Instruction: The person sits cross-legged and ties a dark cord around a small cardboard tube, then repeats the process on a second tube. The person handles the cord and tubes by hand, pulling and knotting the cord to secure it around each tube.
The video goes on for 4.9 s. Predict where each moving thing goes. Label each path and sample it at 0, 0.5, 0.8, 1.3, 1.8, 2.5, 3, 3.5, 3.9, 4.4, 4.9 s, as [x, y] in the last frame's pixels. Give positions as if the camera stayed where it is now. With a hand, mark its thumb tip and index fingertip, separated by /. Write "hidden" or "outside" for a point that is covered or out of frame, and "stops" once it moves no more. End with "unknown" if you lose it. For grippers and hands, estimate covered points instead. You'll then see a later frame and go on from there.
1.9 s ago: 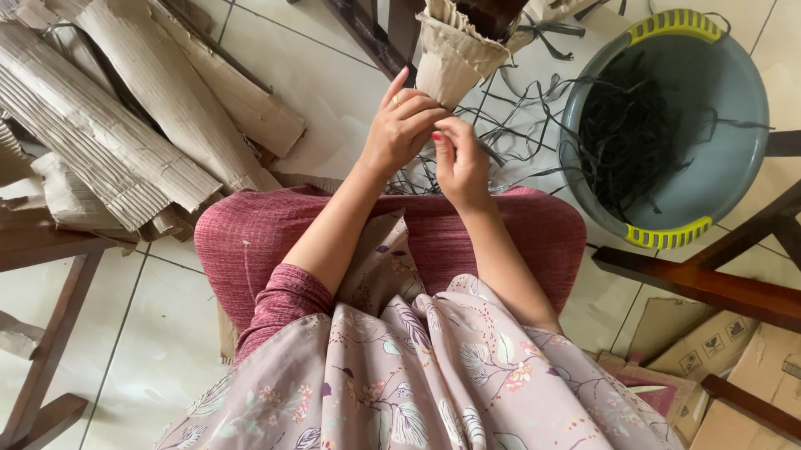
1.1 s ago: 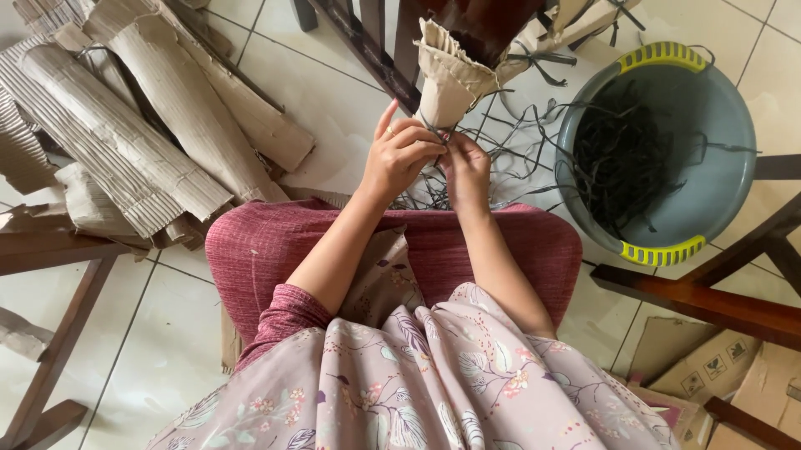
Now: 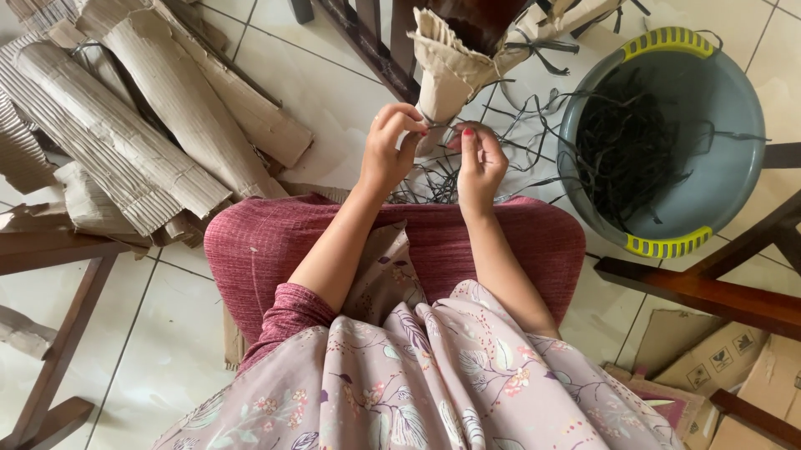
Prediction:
left hand: [420, 126]/[424, 130] [415, 108]/[416, 111] [415, 111]/[415, 116] [408, 112]/[401, 116] [431, 116]/[418, 108] [437, 123]/[433, 124] [437, 120]/[431, 119] [439, 123]/[438, 123] [442, 125]/[436, 122] [435, 123]/[439, 121] [422, 115]/[422, 112]
right hand: [468, 129]/[456, 129] [454, 136]/[449, 137] [456, 127]/[446, 130] [461, 124]/[447, 121] [454, 117]/[443, 121] [454, 120]/[444, 122] [431, 144]/[419, 150] [443, 133]/[443, 118] [451, 138]/[446, 138] [446, 127]/[441, 121] [446, 127]/[442, 117]

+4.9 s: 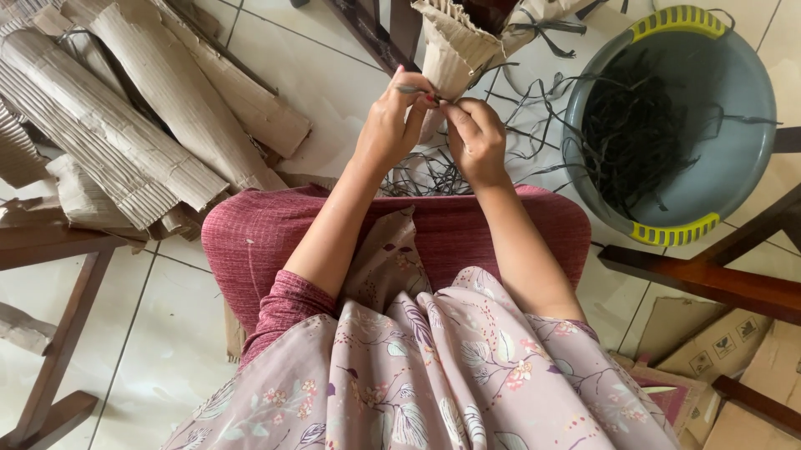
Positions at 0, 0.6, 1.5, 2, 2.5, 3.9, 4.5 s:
left hand: [425, 97]/[424, 94] [436, 107]/[433, 103] [432, 114]/[411, 87] [431, 114]/[404, 100] [419, 113]/[404, 111] [418, 227]/[420, 221] [410, 199]/[418, 155]
right hand: [449, 110]/[446, 100] [452, 111]/[444, 102] [445, 112]/[442, 109] [439, 111]/[441, 113] [441, 111]/[447, 113] [406, 151]/[406, 158] [447, 159]/[457, 169]

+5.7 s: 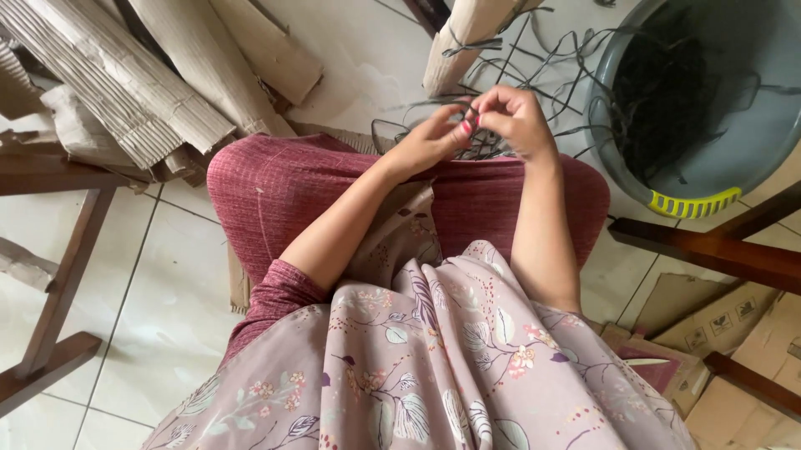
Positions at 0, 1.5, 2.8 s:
long dark cord: [471, 110] [571, 13] [571, 16]
left hand: [470, 128]/[472, 105] [424, 69]/[435, 58] [426, 73]/[430, 96]
right hand: [478, 119]/[480, 120] [630, 41]/[625, 41] [620, 19]/[616, 32]

